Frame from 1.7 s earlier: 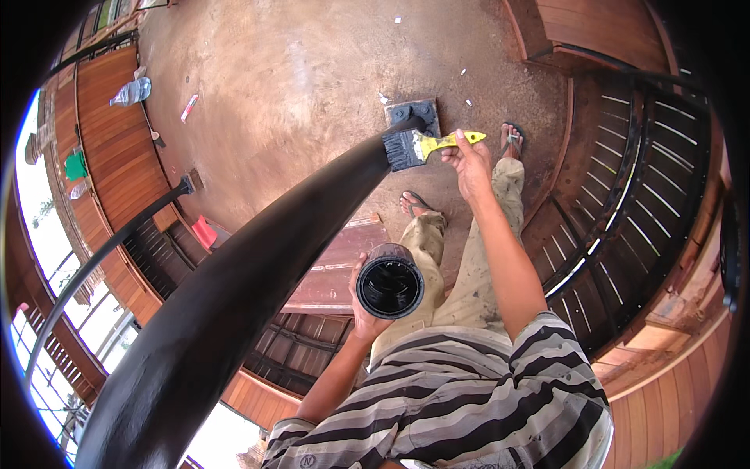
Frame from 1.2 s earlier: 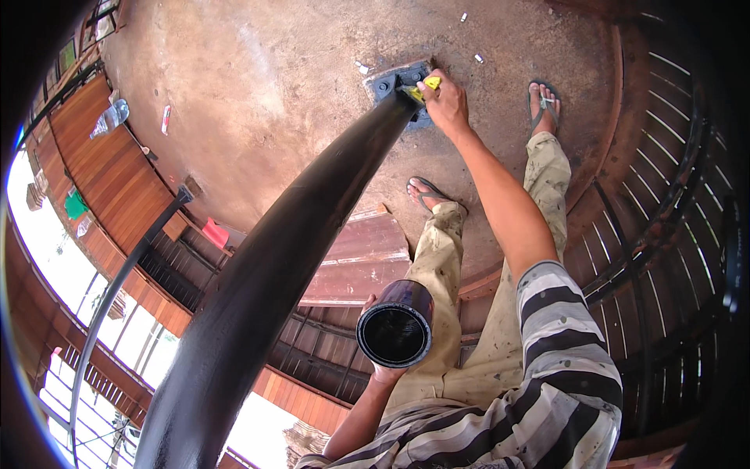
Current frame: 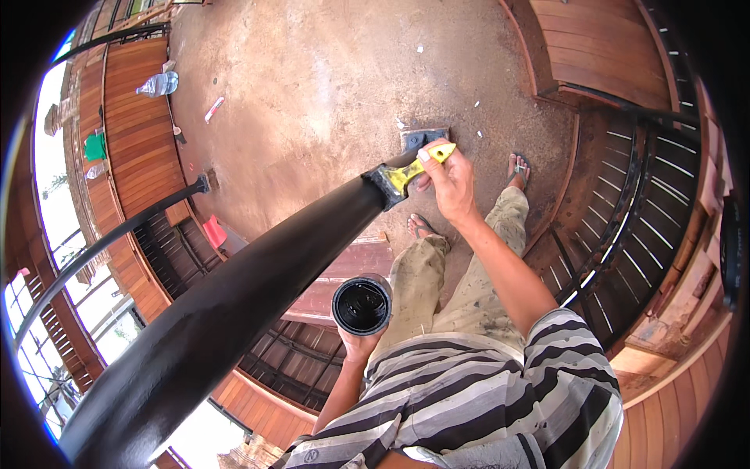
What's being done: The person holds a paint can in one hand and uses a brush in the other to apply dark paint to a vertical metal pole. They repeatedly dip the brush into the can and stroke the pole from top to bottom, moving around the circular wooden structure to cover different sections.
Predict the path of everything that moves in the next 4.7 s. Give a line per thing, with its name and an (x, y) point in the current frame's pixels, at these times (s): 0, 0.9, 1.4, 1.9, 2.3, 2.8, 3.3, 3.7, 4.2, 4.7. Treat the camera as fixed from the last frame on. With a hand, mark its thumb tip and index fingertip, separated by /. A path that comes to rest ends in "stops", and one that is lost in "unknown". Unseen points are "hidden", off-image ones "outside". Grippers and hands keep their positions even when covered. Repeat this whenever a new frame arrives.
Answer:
open can of black paint: (362, 304) (312, 323) (292, 327) (259, 337) (223, 327) (163, 305) (149, 283) (145, 263) (132, 246) (124, 231)
yellow-handled paintbrush: (404, 175) (339, 230) (429, 141) (229, 197) (155, 233) (116, 257) (137, 295) (135, 275) (117, 257) (82, 262)
left hand: (389, 317)/(357, 291) (346, 322)/(294, 330) (319, 328)/(284, 332) (277, 339)/(253, 341) (232, 325)/(222, 331) (170, 298)/(162, 317) (156, 278)/(147, 293) (152, 262)/(144, 271) (136, 243)/(133, 252) (127, 226)/(126, 239)
right hand: (422, 151)/(421, 158) (369, 187)/(370, 176) (464, 133)/(461, 133) (645, 148)/(623, 126) (394, 156)/(394, 163) (103, 256)/(106, 248) (136, 293)/(134, 296) (134, 273)/(133, 273) (116, 257)/(115, 254) (82, 260)/(80, 261)

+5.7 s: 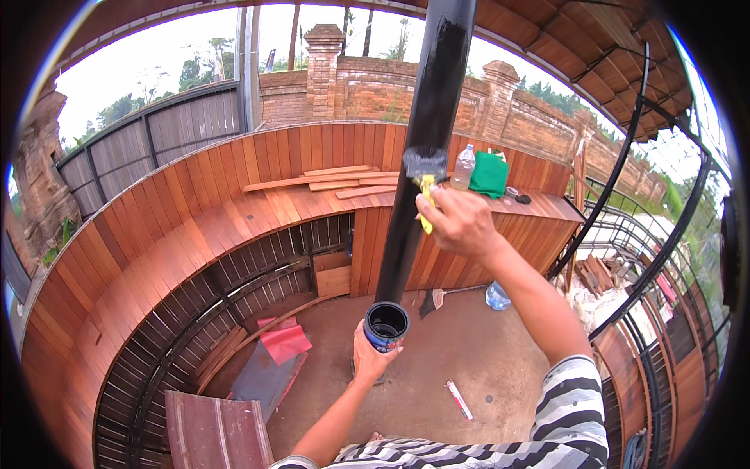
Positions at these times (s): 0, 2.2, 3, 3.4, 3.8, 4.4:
open can of black paint: (384, 326) (353, 401) (377, 454) (373, 460) (397, 391) (412, 383)
yellow-handled paintbrush: (425, 184) (436, 173) hidden hidden (429, 284) (448, 222)
left hand: (400, 349)/(362, 320) (383, 397)/(331, 412) (407, 443)/(355, 467) (400, 445)/outside (423, 382)/(382, 407) (432, 370)/(399, 395)
right hand: (429, 212)/(424, 200) (453, 185)/(447, 174) (464, 147)/(456, 138) (449, 211)/(440, 206) (441, 271)/(434, 272) (486, 103)/(493, 92)

